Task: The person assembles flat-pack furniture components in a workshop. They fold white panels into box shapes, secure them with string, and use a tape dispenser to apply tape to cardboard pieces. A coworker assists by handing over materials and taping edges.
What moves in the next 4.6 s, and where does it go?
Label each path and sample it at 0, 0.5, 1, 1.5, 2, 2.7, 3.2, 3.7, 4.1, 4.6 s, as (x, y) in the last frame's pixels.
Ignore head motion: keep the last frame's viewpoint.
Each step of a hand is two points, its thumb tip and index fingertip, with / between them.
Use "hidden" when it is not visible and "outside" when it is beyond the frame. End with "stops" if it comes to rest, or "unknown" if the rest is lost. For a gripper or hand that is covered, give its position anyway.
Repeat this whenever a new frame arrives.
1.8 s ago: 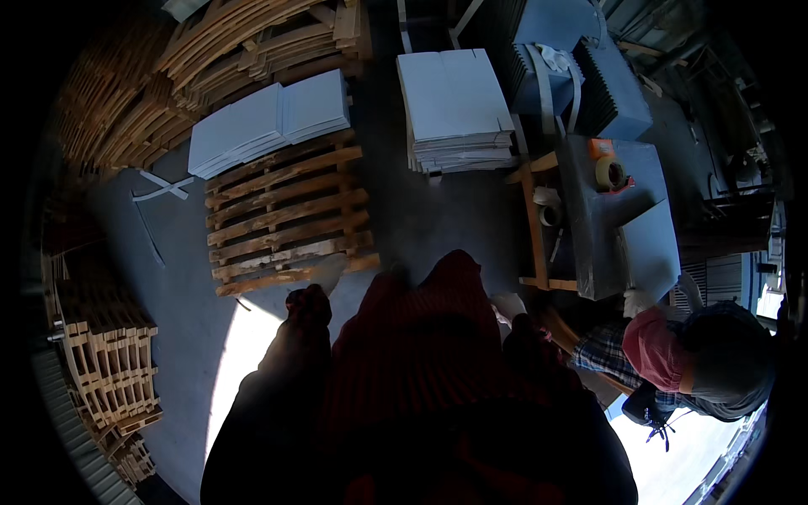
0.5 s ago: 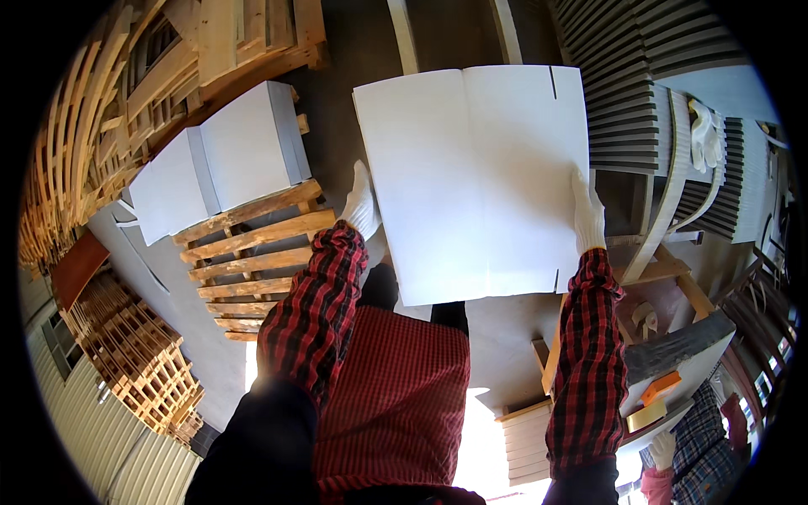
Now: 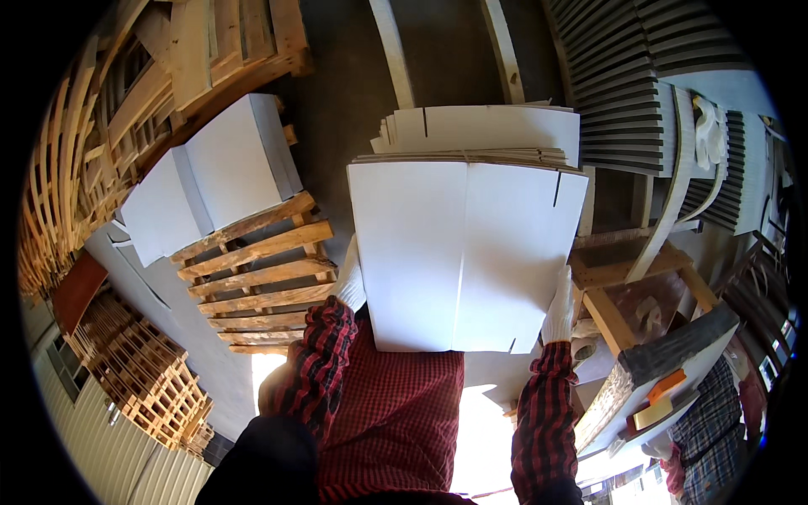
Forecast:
bundle of flat white cardboard boxes: (465, 252) (490, 261) (492, 250) (479, 238) (486, 223) (484, 213) (468, 219) stops
white plastic string: (463, 246) (556, 244) (512, 351) (481, 237) (503, 254) (500, 253) (492, 258) (498, 254) (489, 249) (491, 249)
left hand: (363, 228)/(381, 235) (334, 244)/(347, 237) (371, 277)/(379, 228) (373, 252)/(382, 247) (483, 236)/(504, 223) (488, 224)/(491, 219) (479, 229)/(483, 223) (491, 227)/(499, 224) (491, 229)/(496, 227) (495, 237)/(486, 229)
right hand: (570, 269)/(556, 263) (600, 311)/(610, 298) (557, 314)/(569, 303) (550, 320)/(541, 306) (572, 321)/(573, 310) (497, 291)/(515, 274) (500, 283)/(504, 278) (503, 293)/(512, 284) (508, 287)/(523, 270) (504, 272)/(506, 257)

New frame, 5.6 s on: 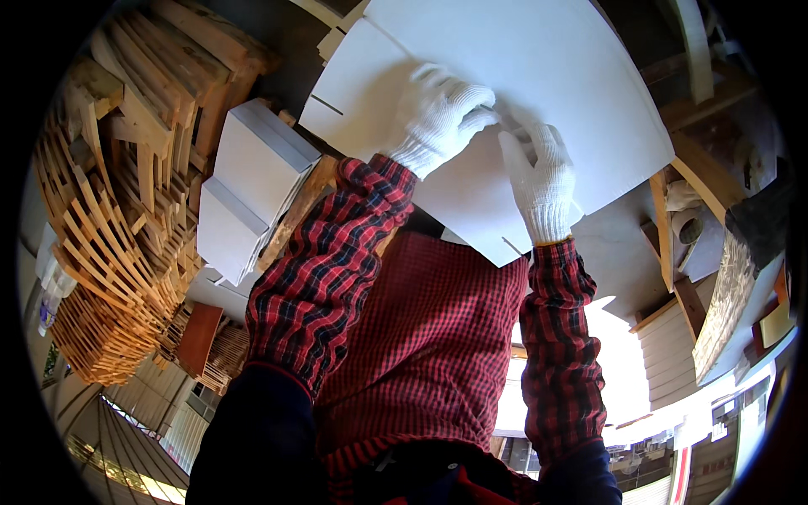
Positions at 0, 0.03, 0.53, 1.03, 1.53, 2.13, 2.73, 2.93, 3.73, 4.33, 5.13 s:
white plastic string: (500, 121) (498, 121) (489, 115) (479, 117) (476, 113) (487, 129) (479, 114) (475, 109) (489, 80) (230, 46) hidden
left hand: (493, 115)/(485, 99) (492, 116)/(485, 99) (482, 115)/(474, 98) (472, 113)/(462, 103) (472, 110)/(460, 101) (470, 114)/(458, 101) (476, 115)/(464, 105) (476, 113)/(466, 103) (466, 86)/(455, 80) (150, 58)/(151, 60) unknown
right hand: (506, 134)/(513, 113) (506, 136)/(511, 112) (499, 126)/(491, 104) (492, 132)/(487, 121) (497, 132)/(484, 107) (511, 173)/(512, 169) (497, 121)/(496, 113) (493, 117)/(496, 114) (522, 289)/(528, 288) (547, 285)/(548, 277) (165, 453)/(168, 397)

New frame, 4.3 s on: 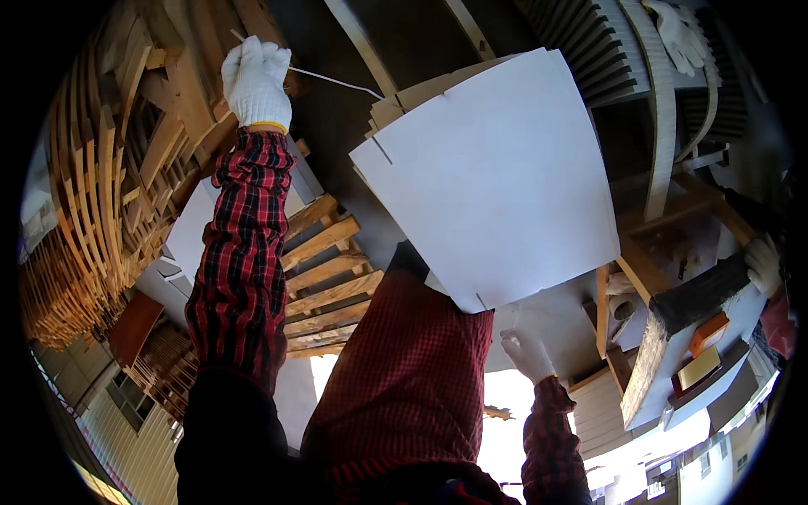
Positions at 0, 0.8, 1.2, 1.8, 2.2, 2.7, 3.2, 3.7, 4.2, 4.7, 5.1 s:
right hand: (507, 341)/(508, 336) (318, 443)/(311, 393) unknown

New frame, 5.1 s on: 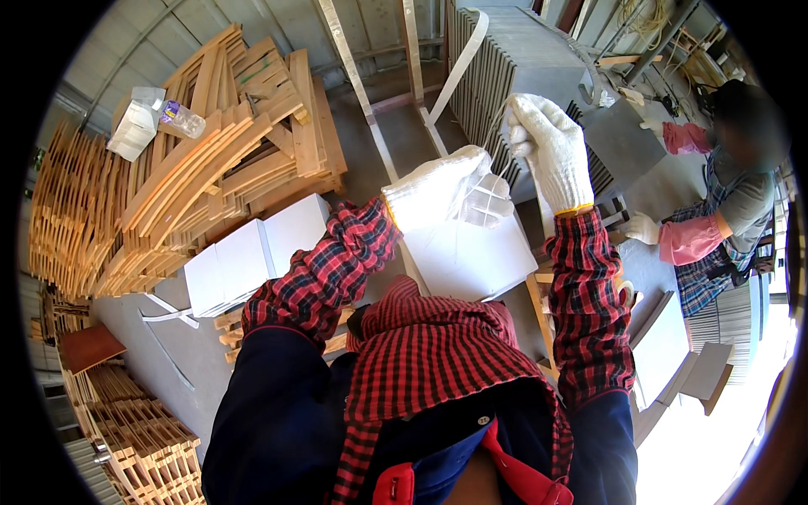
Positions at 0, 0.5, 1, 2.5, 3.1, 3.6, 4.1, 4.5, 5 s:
white plastic string: (497, 162) (478, 164) (449, 174) (437, 156) (472, 179) (486, 165) (499, 180) (518, 201) (520, 236)
left hand: (477, 151)/(485, 169) (451, 185)/(464, 188) (405, 201)/(418, 190) (424, 146)/(434, 150) (465, 178)/(468, 172) (472, 177)/(468, 168) (482, 193)/(476, 185) (495, 214)/(490, 210) (488, 223)/(497, 225)
right hand: (521, 102)/(508, 102) (513, 130)/(504, 133) (493, 148)/(487, 150) (449, 182)/(451, 172) (478, 228)/(463, 206) (479, 229)/(493, 210) (485, 217)/(497, 199) (514, 224)/(518, 206) (526, 255)/(564, 225)

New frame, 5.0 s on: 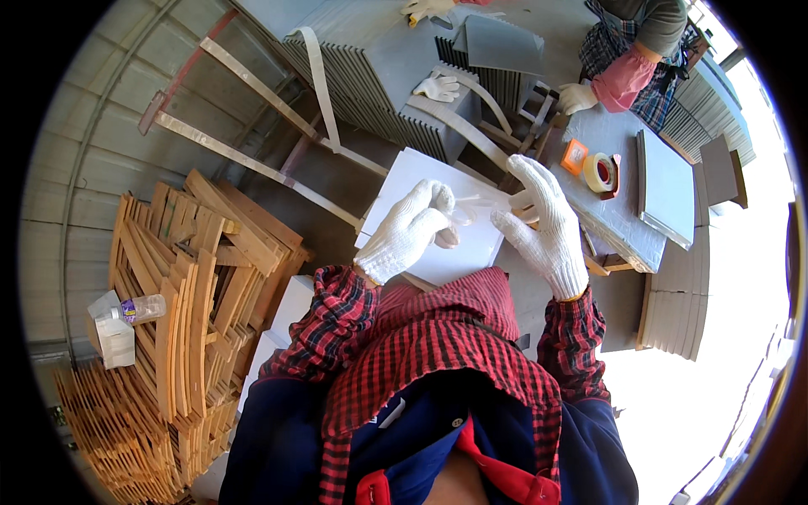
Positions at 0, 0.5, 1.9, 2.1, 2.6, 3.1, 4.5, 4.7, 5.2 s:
white plastic string: (477, 207) (492, 276) (540, 285) (591, 314) (579, 439) outside hidden hidden hidden
white folding cardboard box: hidden hidden hidden hidden hidden hidden (426, 228) (427, 227) (395, 225)
left hand: (442, 217)/(450, 212) (446, 270)/(452, 265) (552, 245)/(556, 243) (613, 285)/(612, 284) (593, 395)/(596, 382) (585, 328)/(580, 307) (396, 268)/(395, 279) (399, 266)/(399, 274) (356, 277)/(350, 278)
right hand: (494, 220)/(508, 166) (525, 285)/(528, 283) (537, 317)/(525, 312) (578, 346)/(574, 337) (561, 441)/(556, 435) outside/(533, 500) (475, 209)/(480, 185) (473, 210)/(477, 188) (481, 217)/(483, 207)

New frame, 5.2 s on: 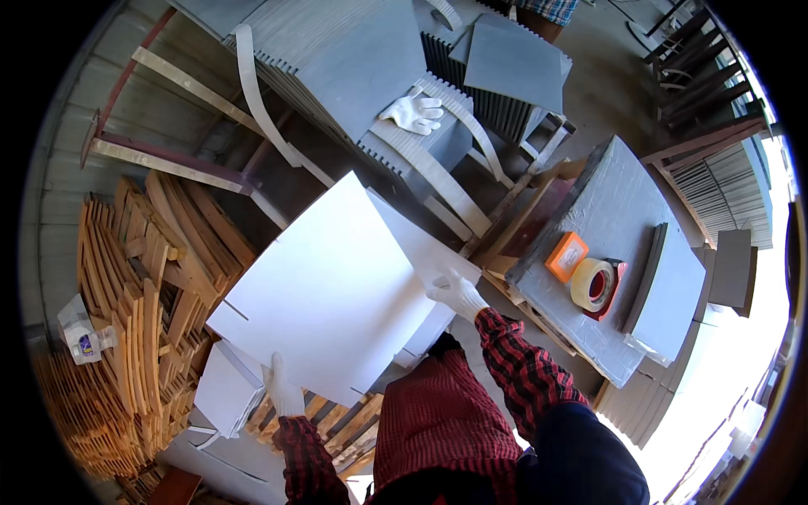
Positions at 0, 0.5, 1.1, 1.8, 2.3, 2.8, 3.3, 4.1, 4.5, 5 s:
white folding cardboard box: (326, 290) (258, 323) (390, 346) (580, 325) (689, 338) (680, 345) (688, 334) (683, 399) (653, 402) (684, 369)
red tape dispenser with tape roll: (595, 285) (595, 285) (581, 270) (640, 205) (650, 218) stops
left hand: (273, 354)/(272, 345) (215, 416)/(207, 391) (274, 463)/(250, 424) (464, 439)/(462, 405) (621, 301)/(624, 267) (681, 357)/(715, 289) (678, 287)/(712, 280) (686, 368)/(675, 343) (671, 341)/(678, 317) (660, 388)/(686, 330)
right hand: (432, 292)/(440, 273) (552, 362)/(544, 352) (577, 275)/(585, 279) (633, 210)/(621, 216) (724, 385)/(723, 352) (712, 377)/(710, 364) (694, 352)/(719, 332) (706, 397)/(694, 382) (686, 381)/(677, 375) (711, 348)/(701, 351)

